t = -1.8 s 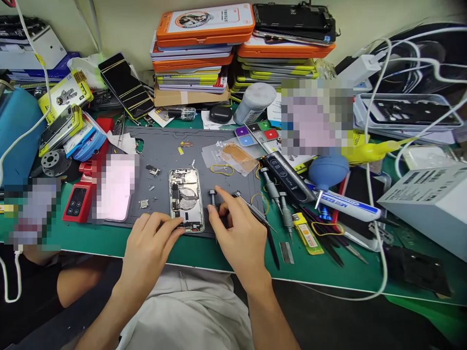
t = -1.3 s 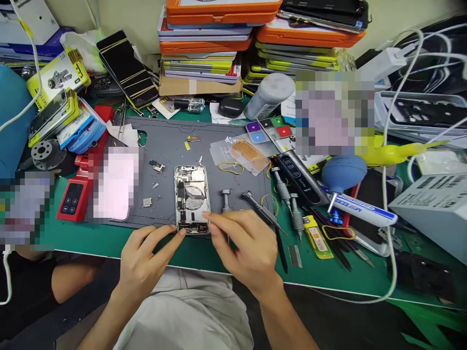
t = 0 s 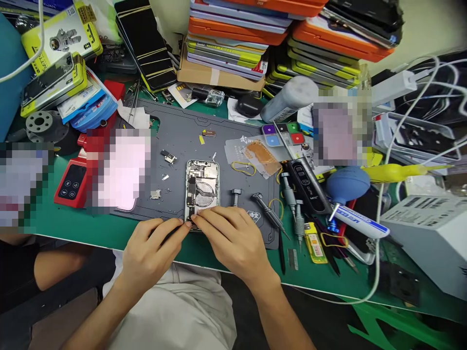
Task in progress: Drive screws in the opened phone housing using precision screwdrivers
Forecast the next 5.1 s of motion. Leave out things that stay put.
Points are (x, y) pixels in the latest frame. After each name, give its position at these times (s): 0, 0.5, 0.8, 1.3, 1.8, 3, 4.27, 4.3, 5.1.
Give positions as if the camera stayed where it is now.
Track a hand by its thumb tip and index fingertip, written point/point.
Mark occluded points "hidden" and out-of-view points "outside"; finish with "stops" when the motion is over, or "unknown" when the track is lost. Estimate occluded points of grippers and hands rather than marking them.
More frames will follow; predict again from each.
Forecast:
light grey precision screwdriver: (236, 199) (236, 199) (236, 199) (236, 199) hidden (257, 214) (274, 220) (275, 221) (241, 236)
left hand: (174, 229)/(187, 224) (175, 229)/(186, 224) (175, 229)/(186, 225) (175, 230)/(187, 225) (176, 230)/(186, 225) (187, 219)/(190, 219) (156, 208)/(156, 225) (162, 211)/(160, 228) (185, 223)/(188, 227)
right hand: (205, 222)/(192, 219) (204, 225)/(192, 219) (204, 226)/(191, 220) (205, 226)/(193, 220) (212, 223)/(193, 221) (249, 210)/(249, 205) (256, 222)/(289, 208) (254, 221)/(291, 209) (236, 237)/(281, 219)

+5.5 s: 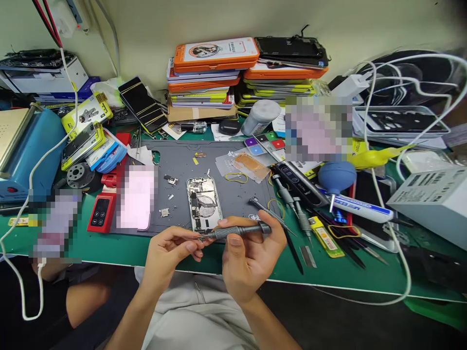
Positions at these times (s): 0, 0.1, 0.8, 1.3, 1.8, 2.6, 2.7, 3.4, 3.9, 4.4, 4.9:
light grey precision screwdriver: (233, 231) (232, 230) (231, 225) (227, 225) (229, 226) (229, 224) (230, 225) (227, 226) (243, 229) (211, 235) (203, 235)
left hand: (197, 240)/(198, 238) (198, 241)/(198, 239) (197, 240)/(197, 238) (196, 241)/(199, 240) (198, 242)/(199, 239) (197, 243)/(201, 238) (197, 243)/(201, 239) (200, 245)/(201, 242) (165, 234)/(184, 246) (173, 239)/(180, 257) (175, 240)/(180, 256)
right hand: (231, 233)/(255, 213) (232, 230)/(253, 209) (231, 226)/(248, 207) (228, 225)/(242, 205) (231, 225)/(247, 206) (234, 224)/(246, 203) (234, 225)/(247, 204) (232, 227)/(244, 206) (232, 230)/(268, 208) (210, 241)/(213, 231) (212, 247)/(213, 231)

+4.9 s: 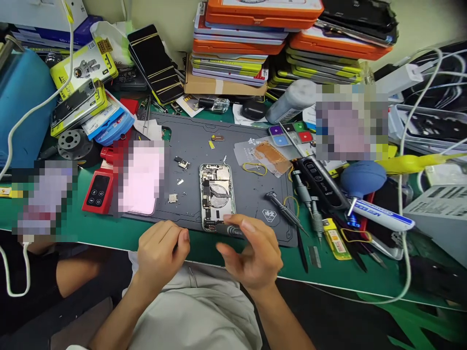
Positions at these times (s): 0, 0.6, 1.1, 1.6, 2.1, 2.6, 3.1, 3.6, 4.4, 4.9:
light grey precision screwdriver: (233, 230) (231, 233) (280, 199) (240, 194) stops
dark grey precision screwdriver: (283, 209) (283, 209) (292, 208) (302, 206) (314, 204) (301, 222) (254, 223) (252, 223) stops
left hand: (181, 228)/(185, 245) (188, 227)/(188, 231) (182, 213)/(184, 208) (174, 231)/(177, 230) (201, 229)/(192, 247) (198, 224)/(182, 245) (210, 227)/(205, 227) (211, 226)/(212, 223) (214, 239)/(224, 232) (183, 218)/(183, 250)
right hand: (227, 241)/(240, 226) (237, 238)/(240, 227) (258, 202)/(285, 177) (273, 193)/(275, 174) (304, 206)/(301, 200) (309, 220)/(338, 201) (267, 229)/(282, 205) (261, 227)/(281, 207) (270, 225)/(279, 199) (240, 223)/(273, 213)

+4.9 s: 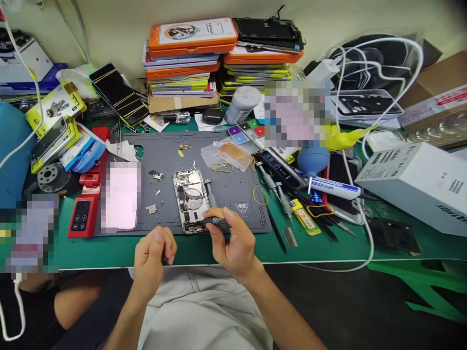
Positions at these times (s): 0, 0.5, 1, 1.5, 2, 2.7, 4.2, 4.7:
dark grey precision screwdriver: (216, 223) (211, 223) (205, 222) (203, 226) (205, 227) (224, 225) (217, 222) (216, 222)
left hand: (159, 229)/(166, 259) (166, 230)/(173, 261) (163, 231)/(171, 262) (170, 226)/(174, 220) (164, 226)/(173, 240) (180, 233)/(186, 232) stops
right hand: (211, 224)/(221, 211) (207, 226)/(214, 212) (207, 230)/(213, 213) (211, 225)/(203, 216) (197, 225)/(208, 211) (217, 226)/(243, 196) (214, 225)/(229, 198) (214, 225)/(227, 196)

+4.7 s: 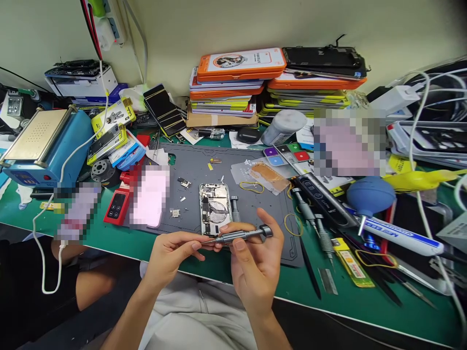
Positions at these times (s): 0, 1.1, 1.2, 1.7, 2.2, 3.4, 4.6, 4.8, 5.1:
dark grey precision screwdriver: (240, 235) (228, 236) (227, 235) (226, 235) (222, 232) (218, 232) (279, 213) (279, 215) (279, 218)
left hand: (203, 239)/(211, 239) (176, 230)/(180, 254) (177, 230)/(182, 255) (178, 232)/(184, 257) (181, 234)/(187, 258) (181, 233)/(188, 257) (188, 228)/(195, 224) (180, 227)/(202, 223) (199, 238)/(197, 229)
right hand: (238, 237)/(256, 213) (214, 236)/(221, 226) (214, 236)/(222, 225) (214, 238)/(218, 223) (221, 235)/(216, 222) (221, 232)/(208, 221) (283, 217)/(275, 202) (281, 218)/(273, 201) (276, 217)/(274, 200)

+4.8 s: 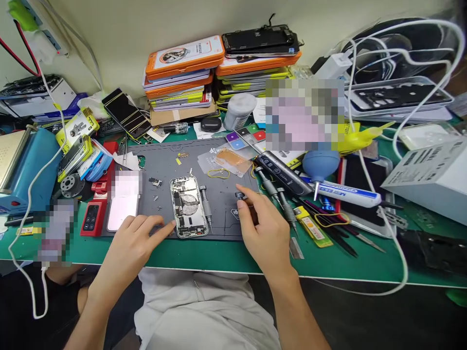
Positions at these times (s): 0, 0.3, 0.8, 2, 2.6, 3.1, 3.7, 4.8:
dark grey precision screwdriver: (243, 199) (243, 202) (239, 203) (241, 204) (242, 212) stops
left hand: (153, 230)/(173, 222) (173, 236)/(171, 228) (167, 237)/(171, 223) (174, 231)/(182, 223) (174, 233)/(180, 223) stops
right hand: (241, 202)/(234, 188) (237, 203)/(234, 187) (232, 203)/(230, 188) (233, 203)/(230, 190) (192, 220)/(186, 218) (188, 222)/(182, 220) (189, 224)/(183, 222) (192, 224)/(180, 222)

